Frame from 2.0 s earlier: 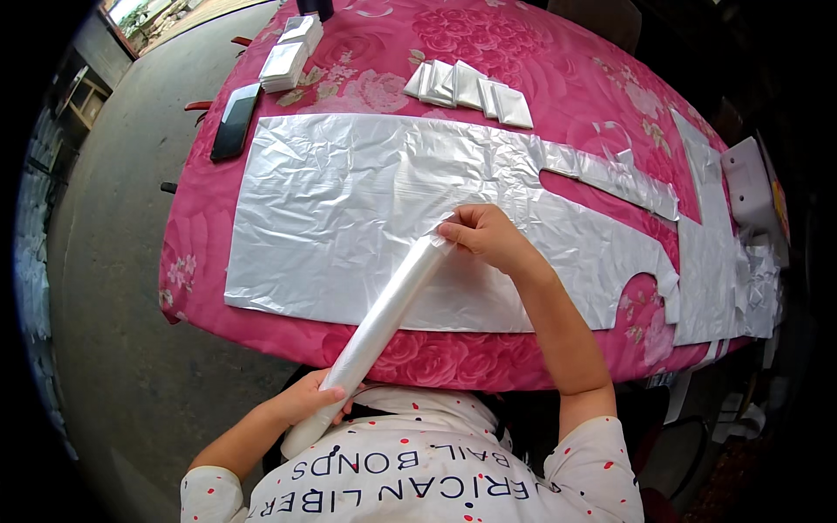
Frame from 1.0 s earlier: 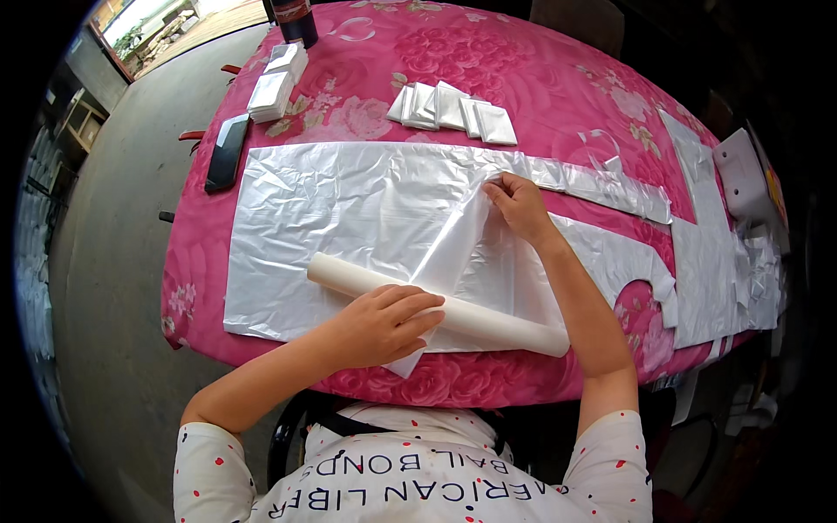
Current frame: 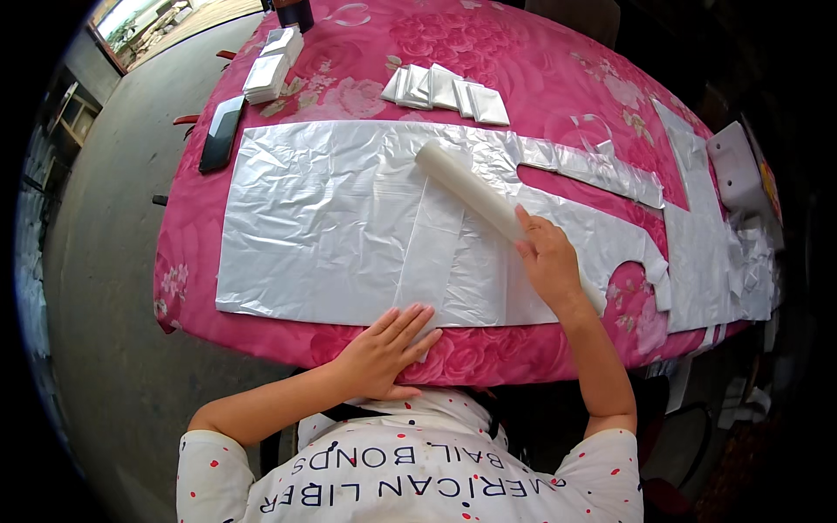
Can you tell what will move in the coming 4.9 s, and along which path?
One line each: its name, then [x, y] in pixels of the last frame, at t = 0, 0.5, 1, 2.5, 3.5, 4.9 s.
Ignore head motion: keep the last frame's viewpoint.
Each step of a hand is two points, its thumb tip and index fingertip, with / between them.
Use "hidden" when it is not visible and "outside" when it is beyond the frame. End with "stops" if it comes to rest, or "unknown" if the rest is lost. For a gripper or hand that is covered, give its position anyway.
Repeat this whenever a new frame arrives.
white plastic tube: [510, 222] [448, 312] [443, 169] stops
left hand: [423, 395]/[437, 333] [433, 406]/[455, 353] [435, 379]/[461, 351] [431, 306]/[433, 256] [419, 284]/[430, 253] [429, 289]/[434, 243]
right hand: [519, 246]/[518, 208] [471, 328]/[453, 298] [456, 190]/[441, 156] [455, 269]/[458, 281] [460, 275]/[446, 241] [451, 267]/[456, 282]

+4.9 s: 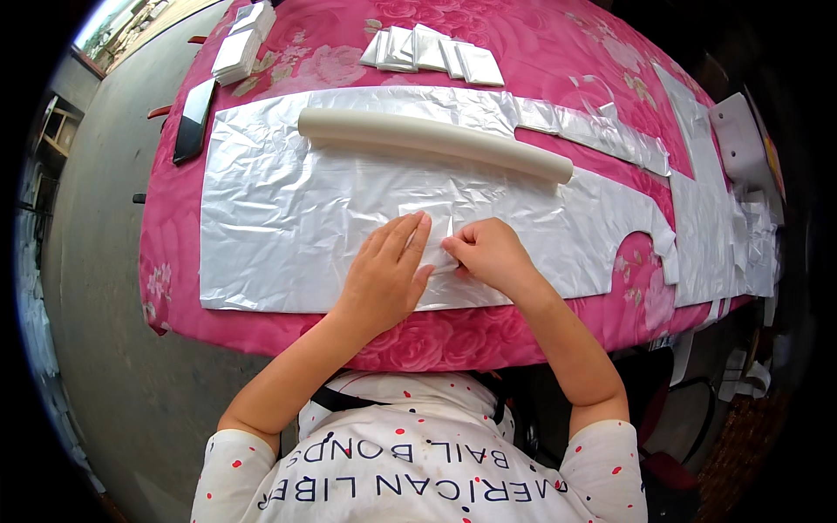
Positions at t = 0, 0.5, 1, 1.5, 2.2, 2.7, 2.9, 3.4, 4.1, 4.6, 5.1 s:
white plastic tube: [438, 139] [438, 139] [438, 139] [438, 139] [438, 139] [438, 139] [449, 181] [477, 240] [491, 241] [506, 241] [487, 241]
translucent white plastic apron: [433, 238] [438, 238] [421, 246] [304, 322] [427, 108] [500, 70] stops
translucent white plastic apron: [395, 196] [395, 196] [395, 196] [395, 196] [395, 196] [395, 196] [395, 196] [395, 196] [510, 204] [531, 200] [410, 214]
right hand: [447, 243]/[453, 258] [448, 250]/[455, 256] [435, 263]/[441, 233] [299, 364]/[291, 314] [454, 118]/[452, 124] [471, 143]/[469, 114] [485, 229]/[490, 197] [541, 237]/[546, 203] [647, 221]/[653, 222] [578, 236]/[574, 224] [471, 366]/[506, 349]

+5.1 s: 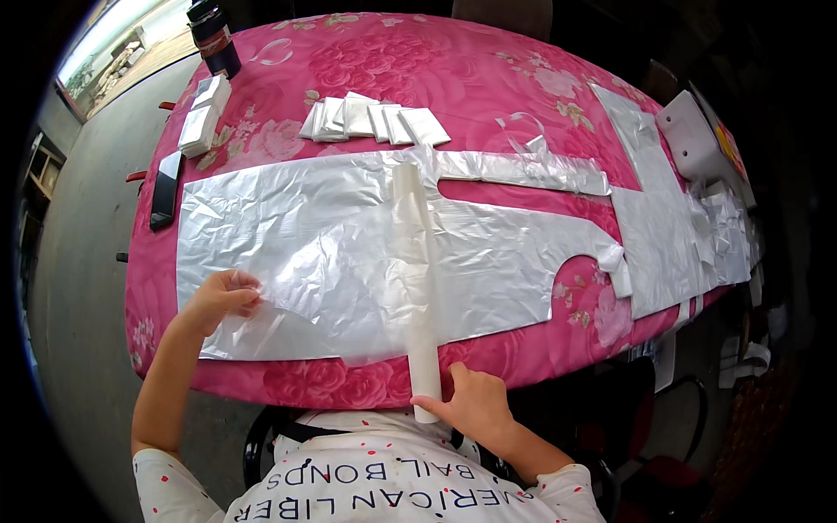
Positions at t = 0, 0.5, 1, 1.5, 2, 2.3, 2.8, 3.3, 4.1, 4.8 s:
white plastic tube: [417, 288] [433, 288] [436, 292] [427, 294] stops
translucent white plastic apron: [360, 268] [326, 259] [323, 254] [323, 252] [314, 253] [316, 255] [302, 255] [279, 263] [306, 259] [307, 255]
left hand: [253, 293]/[257, 289] [201, 285]/[206, 273] [410, 290]/[410, 248] stops
right hand: [418, 401]/[453, 383] [436, 394]/[455, 387] [440, 399]/[456, 396] [427, 224]/[423, 231] [526, 124]/[516, 117] [634, 130]/[627, 119] [244, 253]/[243, 220] [292, 267]/[251, 243] [466, 167]/[489, 130] [458, 168]/[457, 130]

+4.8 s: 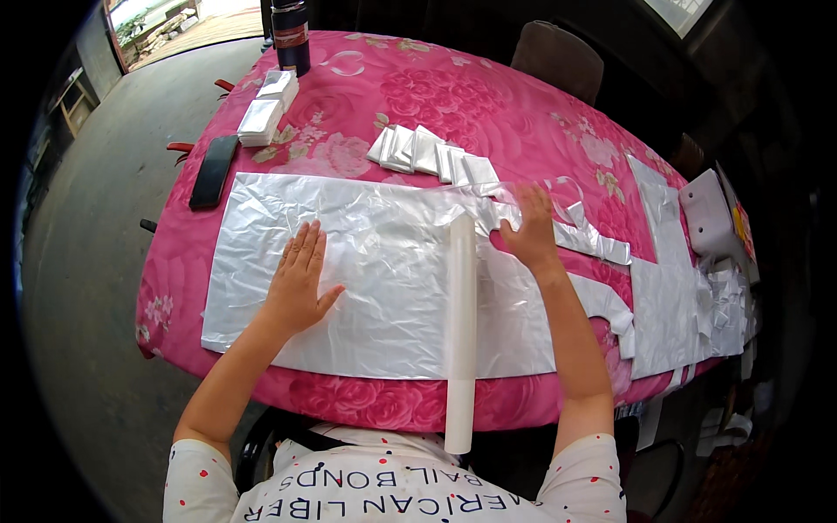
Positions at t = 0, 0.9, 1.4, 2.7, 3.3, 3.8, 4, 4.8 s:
white plastic tube: [462, 332] [462, 332] [462, 332] [287, 314] [253, 317] [337, 279] [348, 317] [329, 313]
translucent white plastic apron: [353, 275] [344, 274] [344, 275] [287, 259] [254, 281] [348, 239] [358, 277] [334, 270]
left hand: [341, 287]/[321, 232] [429, 277]/[432, 241] [429, 209]/[441, 218] [254, 396]/[263, 382] [276, 428]/[268, 393] [339, 421]/[333, 390] [350, 434]/[350, 412] [347, 423]/[348, 410]
right hand: [506, 221]/[513, 186] [561, 203]/[562, 205] [532, 324]/[540, 295] [263, 337]/[246, 306] [235, 298]/[262, 252] [304, 298]/[311, 262] [327, 312]/[328, 274] [329, 349]/[342, 333]

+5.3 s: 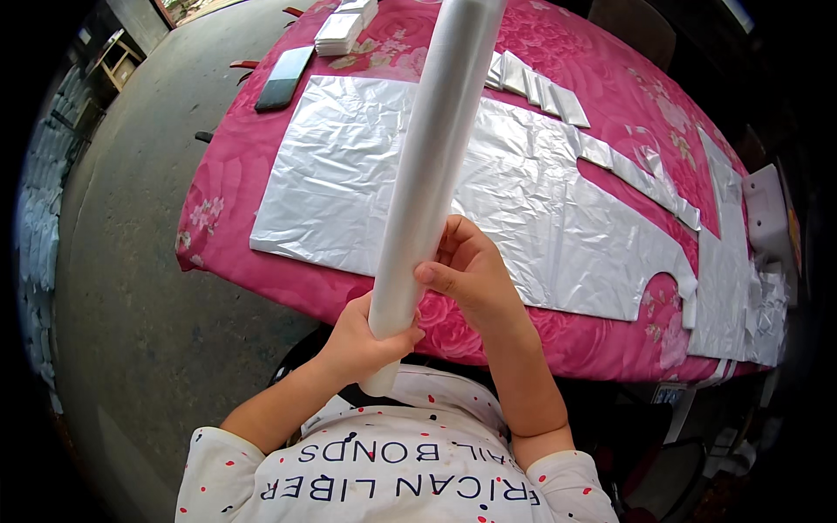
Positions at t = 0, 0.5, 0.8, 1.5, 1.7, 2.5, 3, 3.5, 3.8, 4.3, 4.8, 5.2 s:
white plastic tube: [421, 196] [419, 201] [415, 203] [408, 212] [379, 286] [385, 320] [384, 320] [373, 347] [411, 329] [480, 218] [496, 239] [557, 236]
translucent white plastic apron: [434, 150] [433, 152] [429, 151] [422, 156] [409, 239] [435, 277] [429, 283] [573, 235] [512, 232] [485, 200] [481, 210] [467, 236]
left hand: [419, 335]/[415, 315] [421, 328]/[417, 310] [419, 326]/[419, 307] [380, 265]/[411, 280] [369, 306]/[377, 325] [363, 360]/[365, 347] [364, 364]/[366, 347] [334, 387]/[343, 362] [380, 346]/[393, 308] [448, 339]/[475, 284] [463, 369]/[478, 302] [438, 354]/[472, 309]
right hand: [415, 259]/[431, 246] [426, 271]/[435, 268] [421, 275]/[430, 275] [378, 308]/[399, 258] [399, 293]/[439, 235] [519, 202]/[517, 193] [496, 224]/[497, 230] [638, 202]/[639, 206] [595, 176]/[594, 178] [521, 156]/[523, 162] [521, 261]/[523, 219] [573, 276]/[582, 236]

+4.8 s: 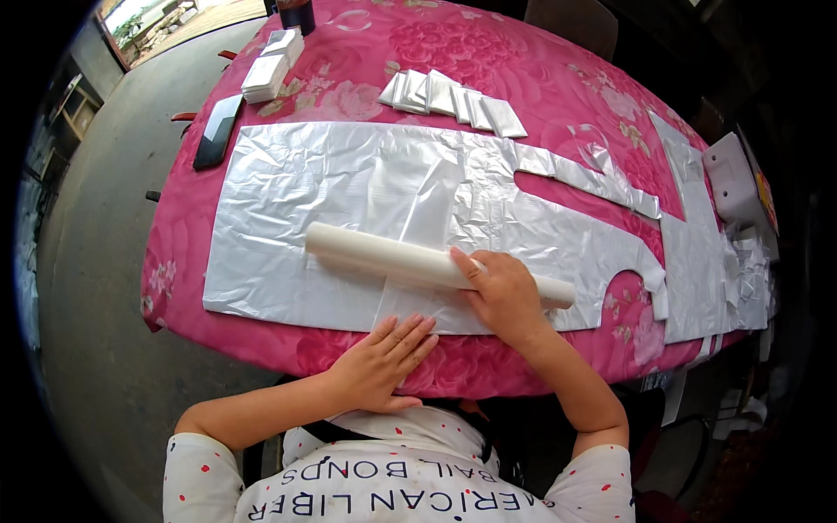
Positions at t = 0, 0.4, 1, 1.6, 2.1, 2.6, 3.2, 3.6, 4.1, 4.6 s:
white plastic tube: [441, 268] [503, 255] [427, 184] stops
translucent white plastic apron: [418, 242] [410, 269] [417, 271] [413, 296] [419, 269] [419, 245] [420, 250] [423, 294] [418, 265] [427, 264]
left hand: [423, 401]/[429, 335] [398, 389]/[424, 342] [417, 389]/[442, 360] [388, 384]/[419, 363] [402, 309]/[399, 269] [431, 325]/[412, 266] [397, 292]/[412, 260] [392, 330]/[414, 307] [405, 285]/[380, 237] [443, 311]/[419, 240]
right hand: [467, 288]/[462, 246] [524, 295]/[528, 253] [456, 202]/[438, 169] [440, 339]/[415, 319] [437, 290]/[432, 286] [431, 282]/[438, 279] [449, 277]/[426, 250] [445, 315]/[431, 303] [434, 268]/[443, 282] [435, 271]/[443, 282]

